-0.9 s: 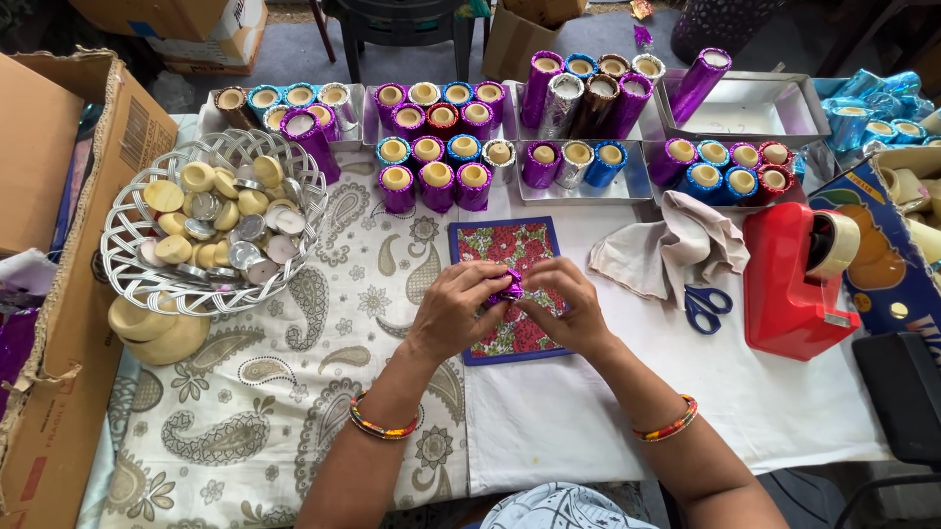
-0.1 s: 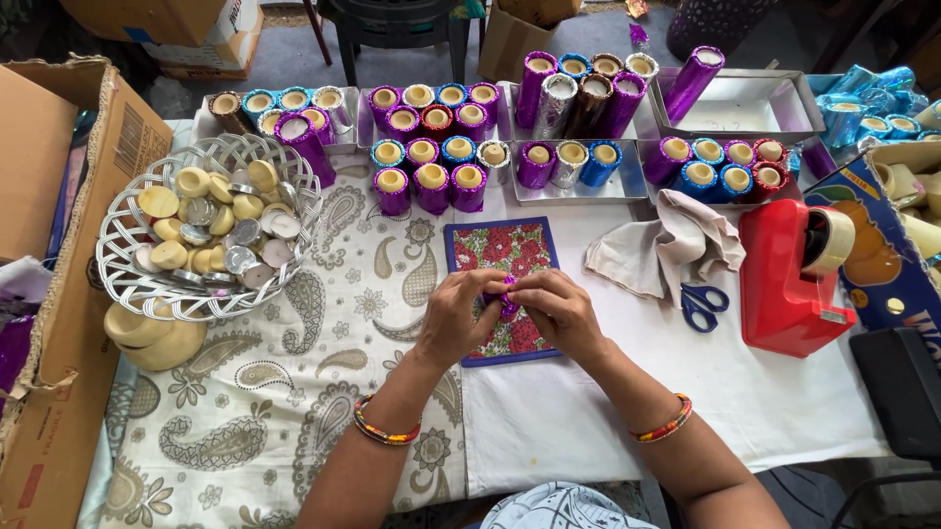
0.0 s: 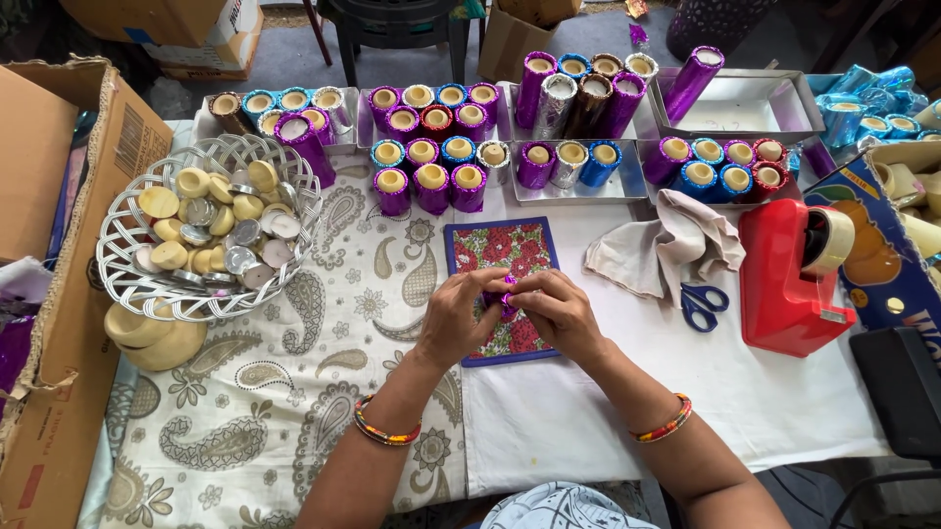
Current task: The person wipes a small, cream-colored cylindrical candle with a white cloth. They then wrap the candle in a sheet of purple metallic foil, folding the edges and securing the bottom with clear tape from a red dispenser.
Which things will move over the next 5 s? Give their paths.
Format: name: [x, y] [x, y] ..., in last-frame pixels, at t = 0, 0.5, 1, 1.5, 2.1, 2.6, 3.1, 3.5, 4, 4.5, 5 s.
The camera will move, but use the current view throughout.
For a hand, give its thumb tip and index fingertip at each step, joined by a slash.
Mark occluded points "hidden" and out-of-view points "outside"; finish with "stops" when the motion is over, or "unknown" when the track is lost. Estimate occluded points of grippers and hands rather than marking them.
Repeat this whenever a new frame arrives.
left hand: [502, 302]/[502, 273] [494, 297]/[505, 287] [498, 295]/[508, 283] [502, 298]/[507, 281] [504, 298]/[509, 275] [508, 314]/[505, 288] [502, 301]/[507, 291] [499, 303]/[505, 293] [509, 308]/[505, 299] [506, 306]/[503, 293] [503, 307]/[505, 289]
right hand: [516, 304]/[511, 299] [512, 310]/[526, 309] [510, 310]/[515, 291] [511, 303]/[515, 288] [519, 300]/[510, 286] [523, 306]/[517, 294] [533, 278]/[541, 258] [525, 293]/[517, 279] [520, 305]/[514, 290] [515, 307]/[510, 280] [517, 302]/[510, 283]

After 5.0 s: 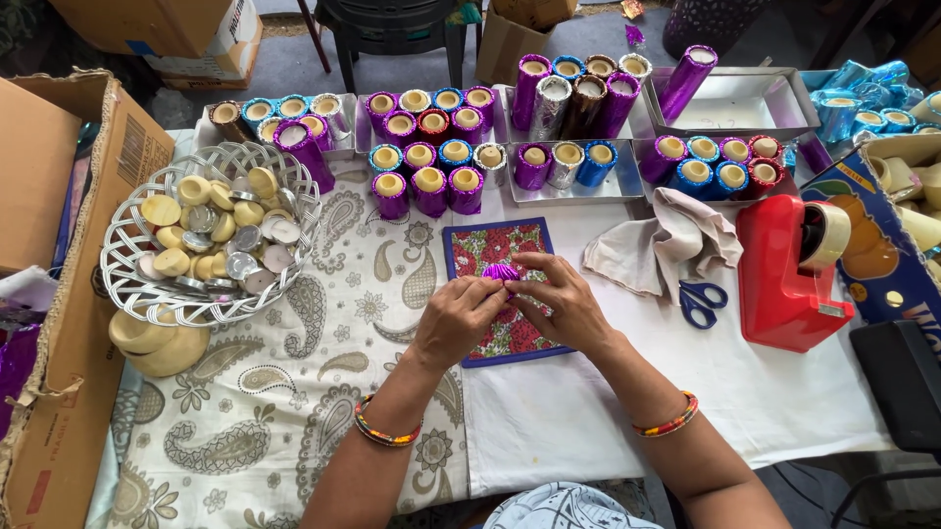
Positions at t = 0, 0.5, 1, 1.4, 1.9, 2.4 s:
left hand: [502, 306]/[504, 289] [496, 305]/[501, 296] [505, 307]/[499, 261] [503, 301]/[503, 271] [502, 303]/[498, 251] [504, 293]/[505, 270]

